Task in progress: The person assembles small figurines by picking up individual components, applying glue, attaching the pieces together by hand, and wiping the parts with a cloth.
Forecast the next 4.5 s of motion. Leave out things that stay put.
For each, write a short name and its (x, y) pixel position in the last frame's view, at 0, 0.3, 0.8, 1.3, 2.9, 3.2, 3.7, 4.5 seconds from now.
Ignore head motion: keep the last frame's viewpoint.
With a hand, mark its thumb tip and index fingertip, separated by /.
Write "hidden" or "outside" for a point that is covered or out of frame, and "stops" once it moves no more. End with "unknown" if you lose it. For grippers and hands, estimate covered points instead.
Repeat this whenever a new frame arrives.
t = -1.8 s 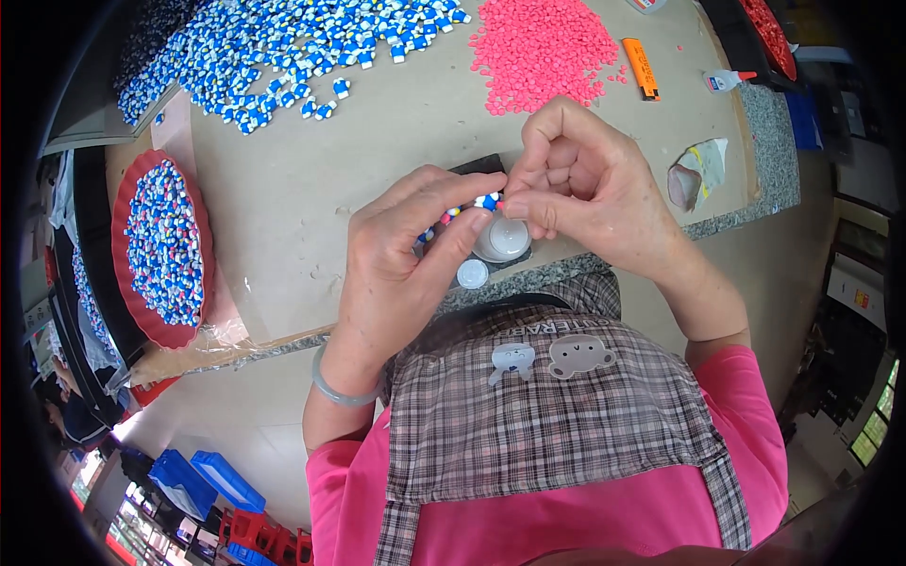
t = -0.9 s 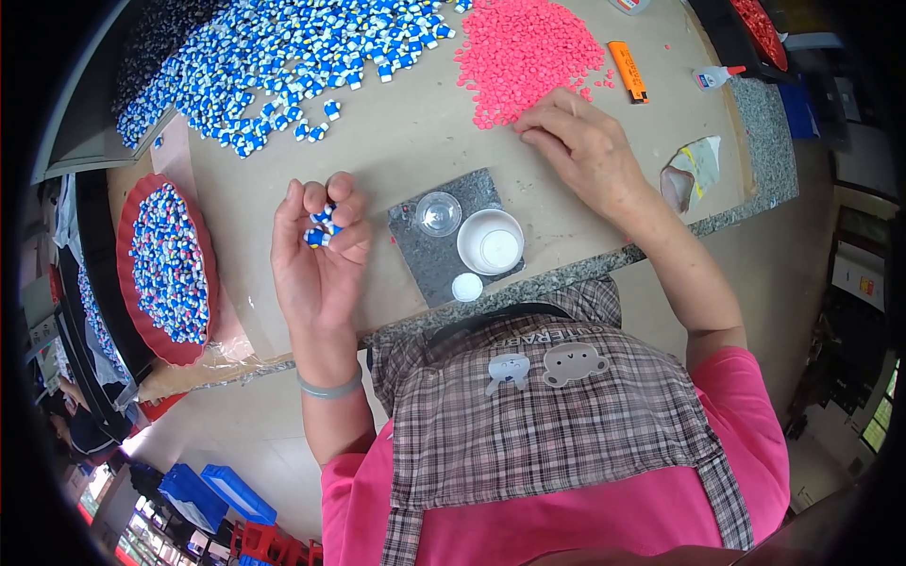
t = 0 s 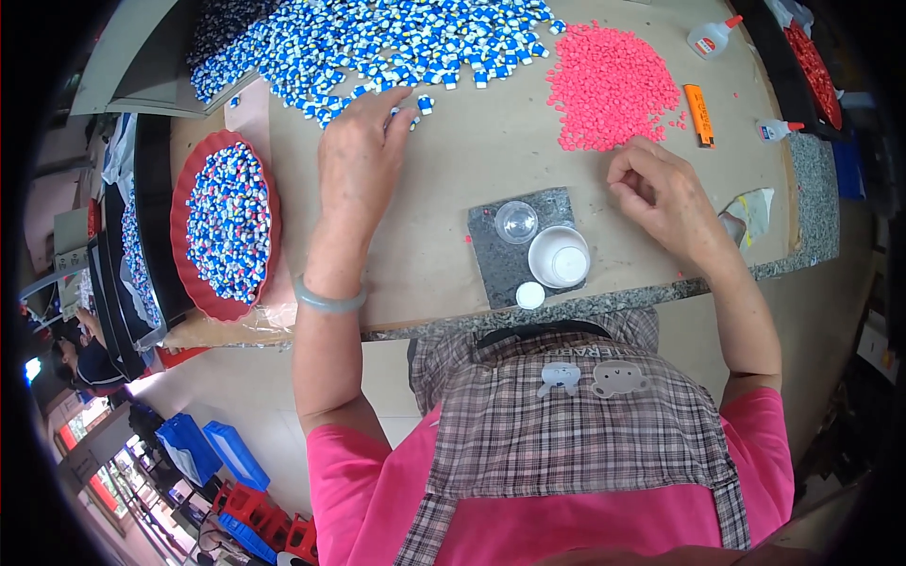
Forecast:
handful of blue and white figurines: hidden hidden (400, 120) (409, 178) (452, 235) (388, 210) (367, 199) (360, 159)
blue and white figurine: (425, 103) (424, 102) (419, 108) (443, 169) (505, 215) hidden hidden hidden
small pink piece: hidden hidden (595, 249) (585, 264) (514, 217) hidden hidden hidden
left hand: (410, 110)/(405, 94) (436, 106)/(420, 95) (431, 110)/(419, 95) (443, 170)/(448, 150) (496, 228)/(498, 194) (367, 194)/(386, 166) (356, 159)/(381, 150) (384, 139)/(380, 127)
right hand: (623, 188)/(626, 180) (620, 206)/(627, 202) (601, 251)/(615, 222) (591, 258)/(609, 234) (622, 190)/(645, 175) (637, 153)/(640, 144) (617, 156)/(616, 146) (626, 162)/(624, 151)

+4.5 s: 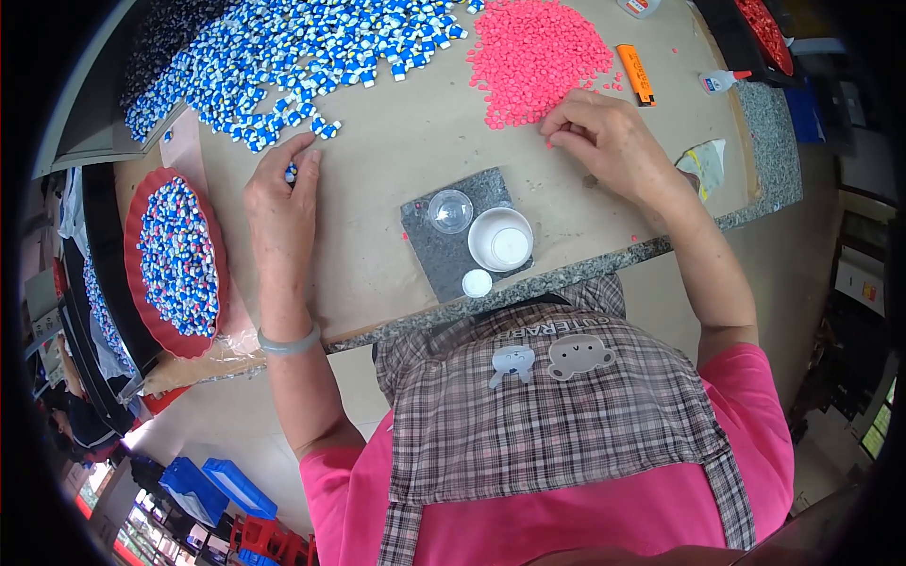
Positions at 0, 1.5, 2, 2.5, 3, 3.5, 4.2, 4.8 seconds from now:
handful of blue and white figurines: (290, 174) hidden hidden hidden (316, 147) (372, 198) (426, 214) (315, 205)
blue and white figurine: (331, 129) (335, 137) (340, 140) (336, 138) (331, 137) (400, 180) (451, 189) (344, 178)
small pink piece: hidden hidden (487, 203) (469, 203) (480, 190) (493, 175) (474, 182) (335, 174)
left hand: (311, 150)/(306, 138) (347, 142)/(341, 123) (349, 139)/(339, 131) (347, 135)/(345, 122) (340, 140)/(339, 125) (421, 182)/(424, 158) (460, 196)/(466, 168) (330, 192)/(343, 157)
right hand: (562, 133)/(559, 122) (546, 165)/(552, 160) (496, 196)/(504, 170) (481, 188)/(485, 163) (487, 186)/(479, 161) (496, 168)/(495, 130) (481, 176)/(499, 140) (580, 114)/(590, 106)

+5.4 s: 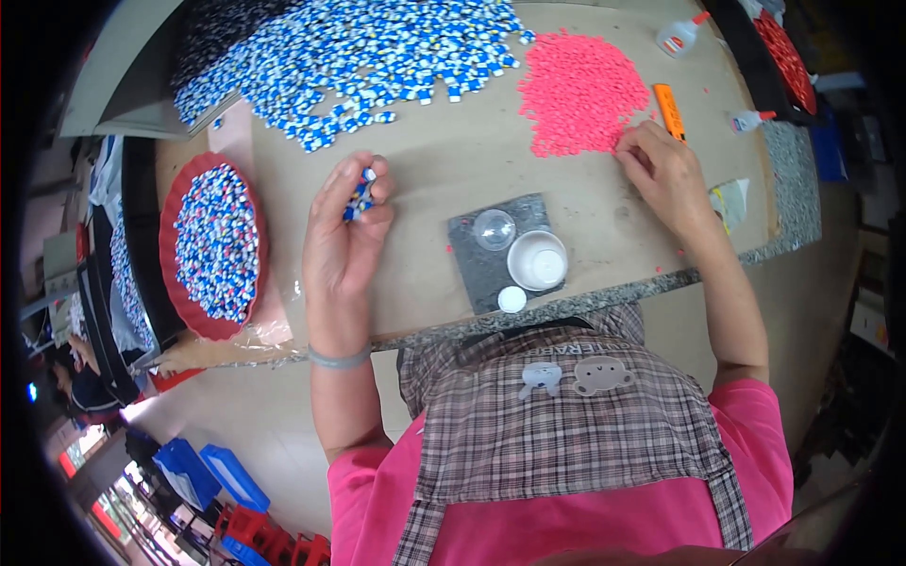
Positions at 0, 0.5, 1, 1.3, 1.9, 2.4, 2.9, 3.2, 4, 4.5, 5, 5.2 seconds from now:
handful of blue and white figurines: (360, 197) (369, 194) (380, 191) (369, 192) (365, 206) (370, 212) (363, 216) (366, 217) (367, 215) (368, 214) (383, 213) (385, 214)
blue and white figurine: (385, 116) (381, 118) (402, 142) (408, 163) (405, 185) (409, 193) (400, 195) (403, 195) (405, 195) (407, 194) (425, 195) (428, 196)
small pink piece: hidden hidden (561, 193) (536, 218) (513, 229) (507, 228) (506, 228) (505, 230) hidden hidden (519, 230) (519, 223)
left hand: (337, 165)/(361, 150) (381, 126)/(381, 112) (392, 150)/(410, 128) (398, 166)/(412, 141) (401, 194)/(408, 167) (405, 201)/(412, 176) (400, 204)/(407, 179) (402, 205)/(408, 180) (404, 206)/(411, 181) (406, 205)/(412, 180) (421, 203)/(431, 181) (424, 204)/(434, 182)
right hand: (627, 154)/(633, 152) (595, 187)/(587, 185) (569, 193)/(563, 187) (543, 218)/(533, 211) (520, 225)/(526, 199) (525, 216)/(533, 193) (529, 229)/(517, 218) (526, 234)/(515, 220) (532, 236)/(518, 225) (535, 233)/(529, 227) (536, 221)/(532, 219) (533, 221)/(532, 215)

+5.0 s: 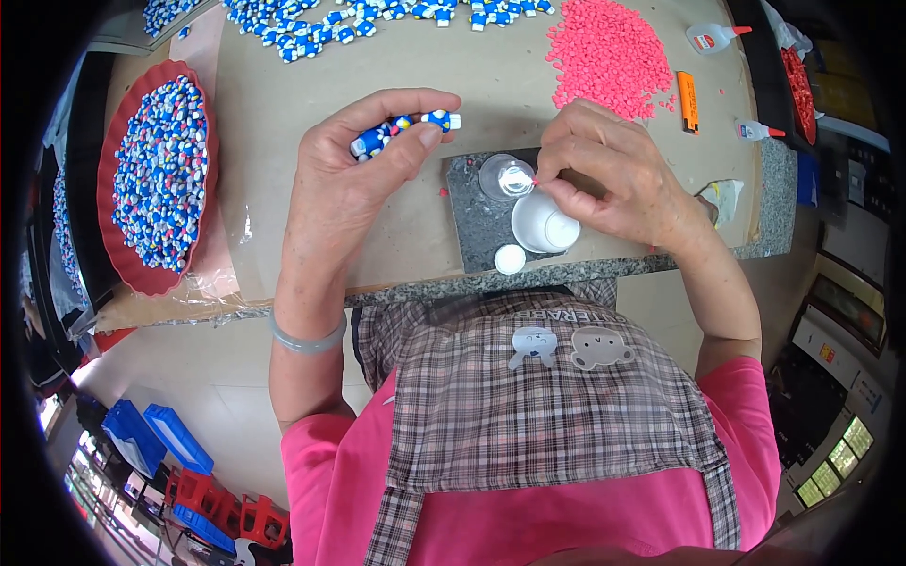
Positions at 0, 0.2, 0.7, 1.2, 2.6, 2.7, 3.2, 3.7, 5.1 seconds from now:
handful of blue and white figurines: (382, 136) (385, 137) (392, 136) (419, 152) (386, 158) (382, 158) (388, 161) (381, 156) (346, 167)
blue and white figurine: (443, 120) (446, 123) (455, 124) (479, 143) (427, 147) (423, 147) (430, 150) (423, 144) (387, 147)
small pink piece: (535, 183) (536, 175) (548, 158) (589, 150) hidden hidden hidden hidden hidden
left hand: (435, 129)/(449, 107) (438, 131)/(453, 109) (447, 133)/(461, 111) (472, 161)/(489, 135) (426, 161)/(424, 129) (425, 153)/(419, 121) (426, 155)/(427, 122) (422, 155)/(419, 121) (387, 149)/(382, 113)
right hand: (554, 177)/(556, 173) (550, 176)/(555, 169) (558, 161)/(566, 130) (594, 158)/(608, 123) (748, 166)/(751, 164) (746, 167)/(748, 165) (753, 185)/(751, 174) (756, 182)/(754, 174) (703, 202)/(707, 197)

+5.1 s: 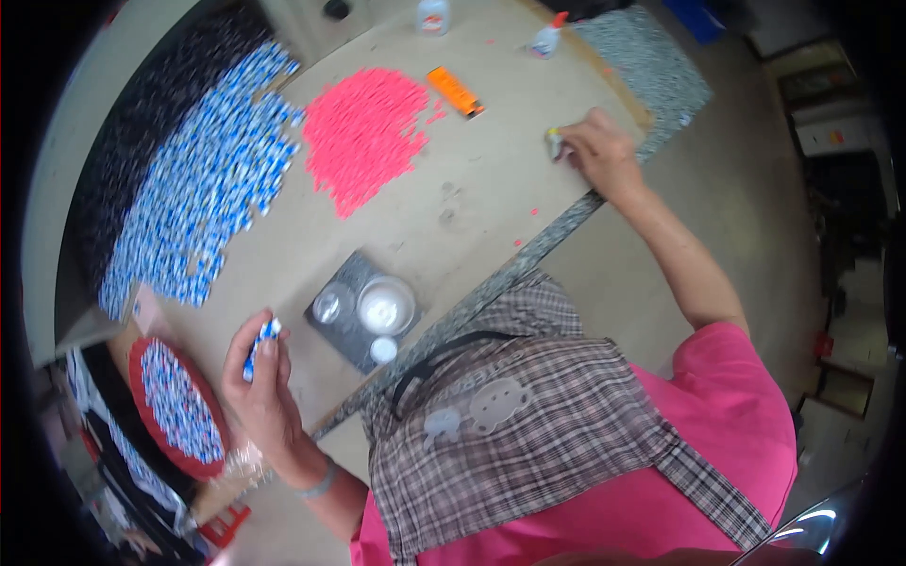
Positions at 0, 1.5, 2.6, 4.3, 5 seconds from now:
handful of blue and white figurines: (255, 357) (528, 292) (493, 268) (497, 298) (506, 301)
gray cloth with yellow stripe: (558, 143) (572, 262) (531, 251) (539, 269) (562, 276)
left hand: (264, 335)/(257, 310) (565, 284)/(561, 240) (515, 258)/(515, 236) (526, 286)/(524, 256) (556, 296)/(565, 275)
right hand: (570, 145)/(568, 139) (574, 264)/(588, 236) (681, 264)/(560, 259) (579, 339)/(570, 307) (560, 313)/(568, 297)

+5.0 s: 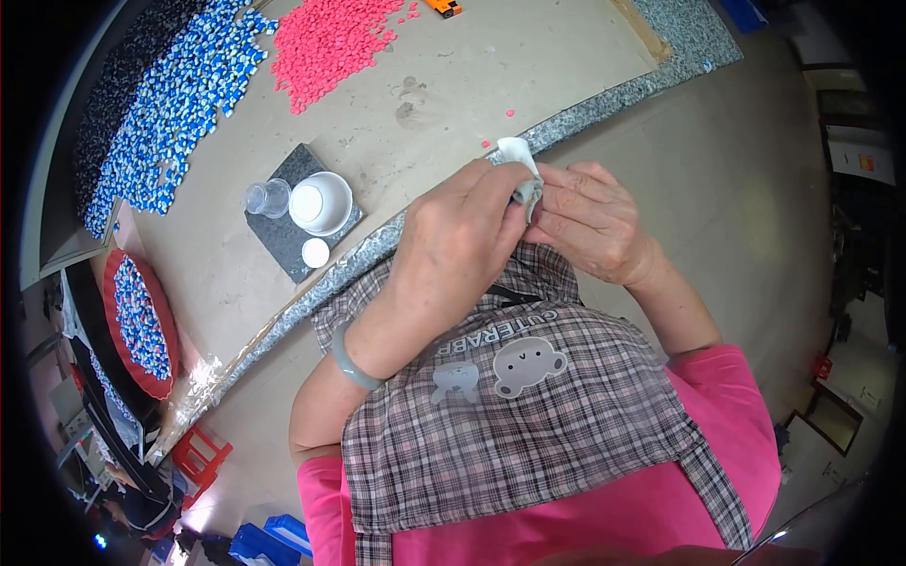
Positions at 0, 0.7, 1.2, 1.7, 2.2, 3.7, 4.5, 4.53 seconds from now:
handful of blue and white figurines: (448, 203) (458, 205) (459, 211) (448, 252) (356, 298) (291, 291) stops
gray cloth with yellow stripe: (522, 178) (507, 171) (508, 185) (602, 136) (568, 35) (531, 35) stops
left hand: (516, 206)/(527, 177) (495, 190)/(496, 160) (510, 195)/(511, 162) (503, 250)/(516, 229) (397, 293)/(422, 277) (319, 282)/(339, 242) (317, 279)/(336, 236) (316, 278)/(335, 235)
right hand: (526, 234)/(535, 214) (531, 227)/(526, 196) (519, 213)/(501, 154) (608, 111)/(600, 113) (566, 33)/(562, 26) (397, 32)/(360, 23) (413, 59)/(405, 53) (413, 65)/(406, 60)

